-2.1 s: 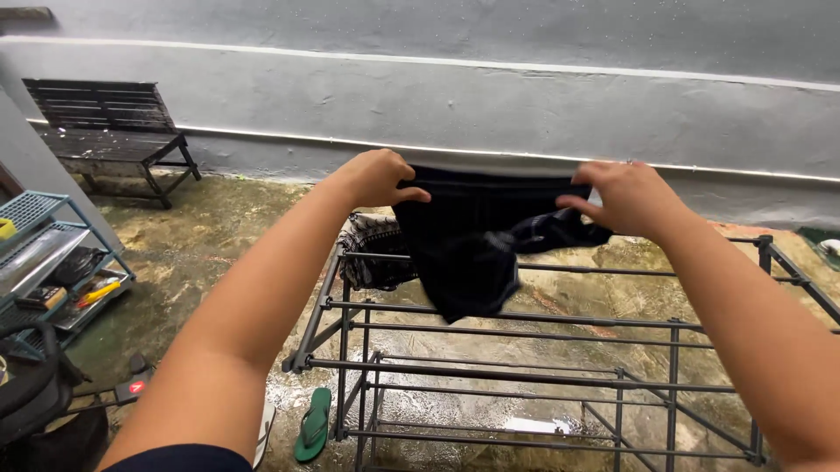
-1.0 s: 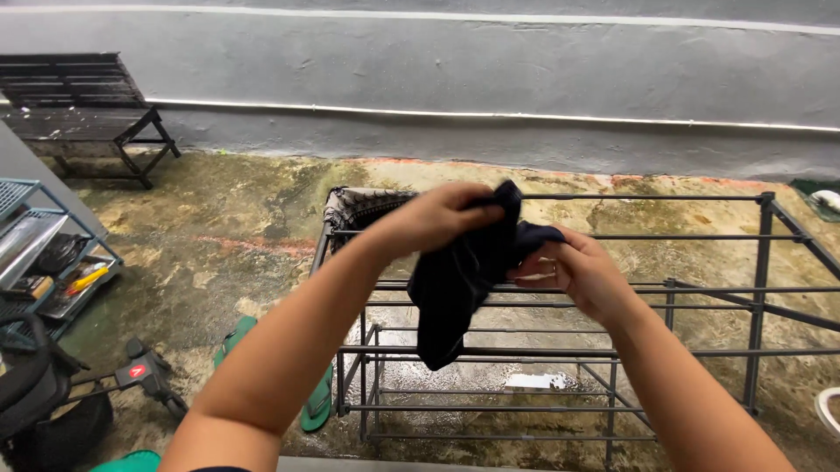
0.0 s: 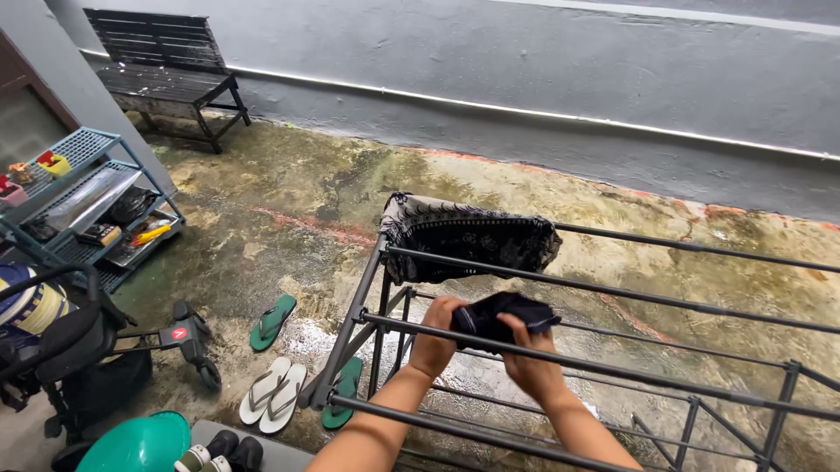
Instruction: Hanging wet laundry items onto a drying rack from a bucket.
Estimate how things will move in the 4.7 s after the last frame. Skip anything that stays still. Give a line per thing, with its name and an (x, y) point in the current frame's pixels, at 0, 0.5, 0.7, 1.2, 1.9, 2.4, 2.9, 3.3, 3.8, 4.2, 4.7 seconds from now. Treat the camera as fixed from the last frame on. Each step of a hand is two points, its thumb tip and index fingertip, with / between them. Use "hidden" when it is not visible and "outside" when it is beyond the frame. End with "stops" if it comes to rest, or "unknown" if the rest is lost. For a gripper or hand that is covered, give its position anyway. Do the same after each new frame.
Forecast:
dark navy underwear: (499, 319) (484, 303) (482, 281) (469, 316) (459, 312) (455, 302) (452, 317) (453, 319) (444, 305) (451, 315) (451, 324)
left hand: (456, 319)/(461, 303) (429, 279)/(438, 264) (432, 277)/(437, 263) (429, 281)/(428, 276) (425, 283)/(426, 280) (431, 291)/(427, 282) (426, 299)/(427, 290) (423, 303)/(421, 292) (452, 320)/(462, 320) (454, 384)/(445, 379) (427, 305)/(410, 297)
right hand: (504, 340)/(500, 314) (509, 291)/(508, 268) (504, 287)/(503, 269) (502, 278)/(505, 271) (489, 297)/(493, 286) (487, 309)/(485, 295) (490, 308)/(479, 299) (494, 309)/(486, 295) (504, 424)/(507, 423) (486, 356)/(492, 338) (471, 316)/(478, 318)

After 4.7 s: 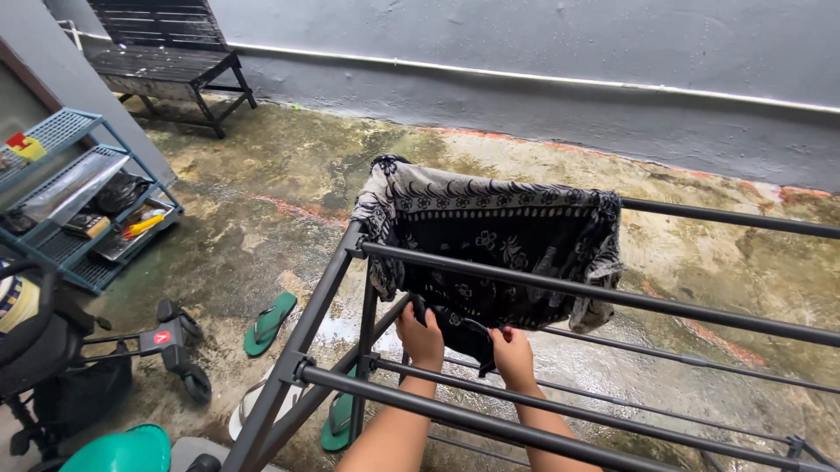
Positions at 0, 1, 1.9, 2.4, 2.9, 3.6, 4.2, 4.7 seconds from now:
dark navy underwear: (462, 336) (481, 326) (482, 336) (471, 327) (460, 322) (460, 322) hidden hidden
left hand: (431, 312)/(411, 302) (431, 307)/(424, 278) (447, 307)/(442, 295) (432, 331)/(439, 296) (598, 442)/(598, 390) outside outside outside
right hand: (488, 326)/(497, 328) (515, 325)/(526, 299) (517, 340)/(504, 315) (526, 347)/(511, 321) (602, 431)/(632, 394) outside outside outside

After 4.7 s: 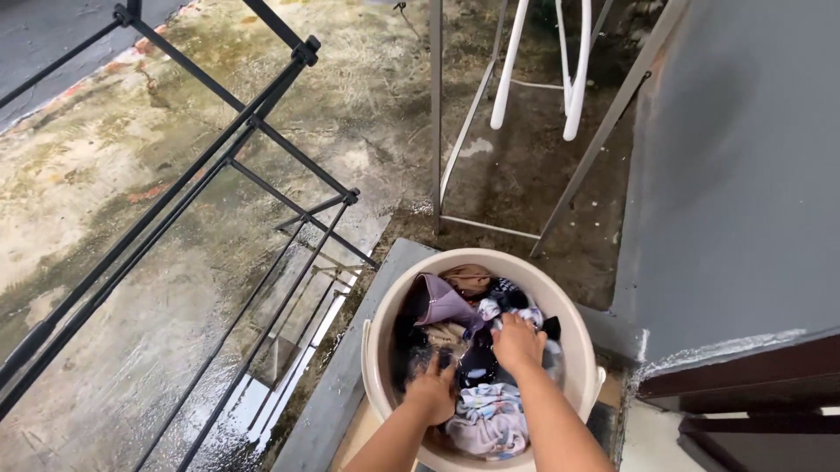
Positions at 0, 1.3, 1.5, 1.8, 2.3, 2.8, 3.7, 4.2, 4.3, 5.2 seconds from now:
white printed underwear: (514, 315) (527, 353) (509, 359) (507, 344) (509, 336) (497, 316) (509, 296) (507, 321) (507, 331) (549, 254)
grey underwear with orange patch: (423, 364) (484, 350) (508, 379) (510, 373) (516, 362) (500, 329) (517, 310) (508, 330) (508, 339) (558, 311)
left hand: (456, 391)/(456, 360) (479, 307)/(487, 321) (516, 338)/(497, 353) (519, 322)/(471, 304) (528, 333)/(504, 310) (491, 289)/(500, 292) (548, 294)/(528, 293) (507, 292)/(519, 295) (516, 293)/(527, 298) (591, 278)/(522, 249)
right hand: (493, 327)/(502, 309) (580, 323)/(545, 334) (534, 334)/(510, 336) (525, 322)/(508, 326) (540, 299)/(488, 323) (503, 293)/(514, 297) (535, 277)/(513, 289) (499, 319)/(513, 313) (498, 333)/(512, 323) (591, 264)/(571, 264)

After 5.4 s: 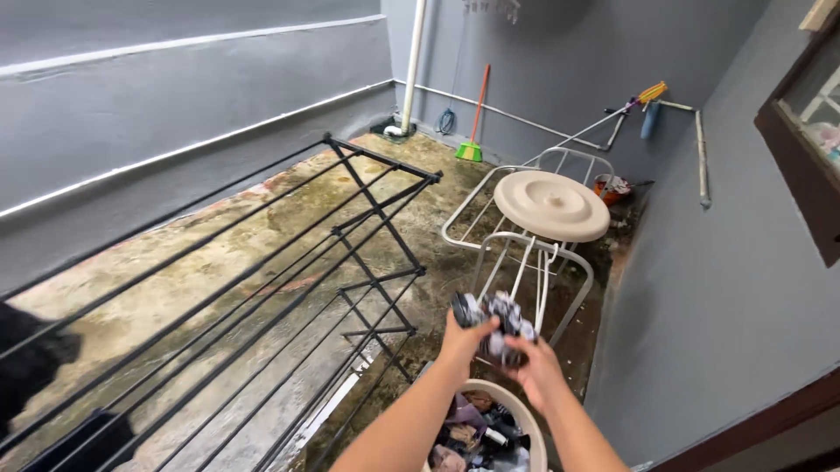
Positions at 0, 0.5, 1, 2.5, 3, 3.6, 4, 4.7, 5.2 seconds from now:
white printed underwear: (505, 319) (384, 253) (217, 257) (74, 258) (53, 204) (47, 207) (80, 215) (96, 259) (136, 260)
grey underwear with orange patch: (499, 341) (371, 222) (201, 211) (207, 184) (197, 232) (217, 232) (245, 221) (251, 201) (212, 242)
left hand: (498, 320)/(474, 304) (347, 220)/(361, 211) (197, 230)/(191, 219) outside outside outside (28, 176)/outside outside (50, 244)/(53, 201)
right hand: (510, 337)/(510, 333) (408, 227)/(405, 226) (219, 210)/(242, 194) (146, 118)/(114, 111) (121, 167)/(111, 173) (131, 149)/(133, 161) (128, 145)/(162, 166) (159, 206)/(112, 205) (143, 166)/(138, 181)

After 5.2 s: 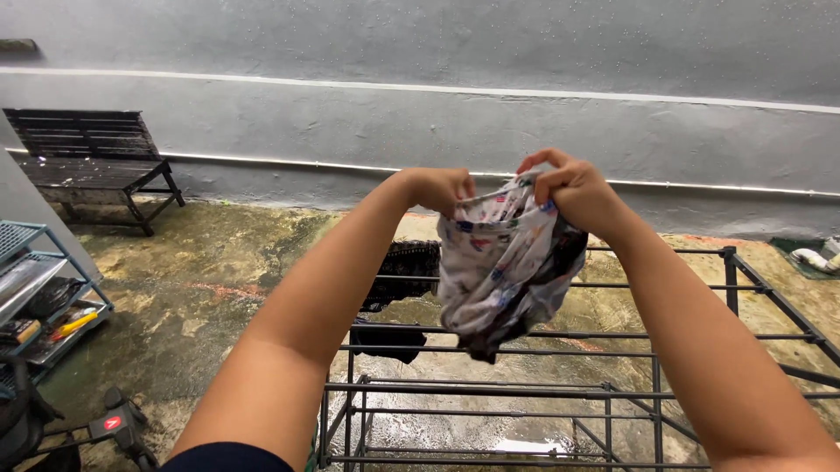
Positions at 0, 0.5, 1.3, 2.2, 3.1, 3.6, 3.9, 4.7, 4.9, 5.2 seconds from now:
white printed underwear: (492, 256) (493, 236) (493, 210) (475, 240) (481, 261) (494, 229) (475, 235) (562, 428) outside (488, 453)
grey underwear with orange patch: (549, 282) (549, 270) (610, 270) (588, 270) (551, 366) (589, 302) (575, 293) outside outside outside
left hand: (459, 215)/(476, 187) (524, 181)/(520, 180) (432, 158)/(448, 160) (453, 217)/(450, 201) (494, 191)/(506, 196) (438, 210)/(438, 199) (442, 192)/(439, 190) (563, 450)/(574, 402) outside/(542, 465) (483, 442)/(497, 438)
right hand: (545, 199)/(536, 209) (543, 191)/(524, 187) (562, 195)/(567, 180) (535, 206)/(550, 185) (502, 297)/(499, 306) (572, 207)/(574, 209) (568, 185)/(557, 193) (585, 396)/(572, 402) (537, 461)/(529, 458) (507, 428)/(499, 416)

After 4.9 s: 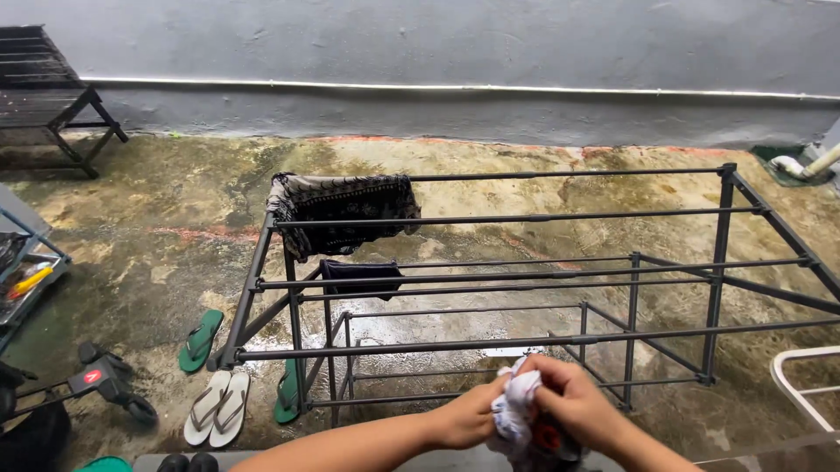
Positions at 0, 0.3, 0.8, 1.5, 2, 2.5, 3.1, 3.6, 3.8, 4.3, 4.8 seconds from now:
white printed underwear: (516, 404) (475, 378) (450, 270) (451, 236) (436, 265) (429, 255) (426, 254) (428, 255) (429, 252) (425, 270) (424, 272)
grey underwear with orange patch: (554, 439) (501, 414) (478, 281) (479, 233) (484, 278) (502, 270) (473, 269) (471, 274) (472, 276) (477, 293) (476, 283)
left hand: (514, 419)/(532, 395) (471, 369)/(484, 364) (433, 251)/(448, 253) (452, 233)/(453, 224) (431, 261)/(427, 254) (389, 252)/(377, 241) (386, 240)/(388, 241) (396, 263)/(400, 261) (394, 265)/(401, 253) (389, 267)/(384, 250) (386, 274)/(385, 264)
right hand: (528, 393)/(520, 390) (495, 355)/(486, 344) (494, 244)/(486, 241) (495, 195)/(482, 188) (468, 239)/(467, 244) (481, 235)/(481, 240) (454, 229)/(461, 198) (457, 239)/(462, 224) (466, 233)/(462, 219) (464, 272)/(468, 266) (474, 250)/(466, 230)

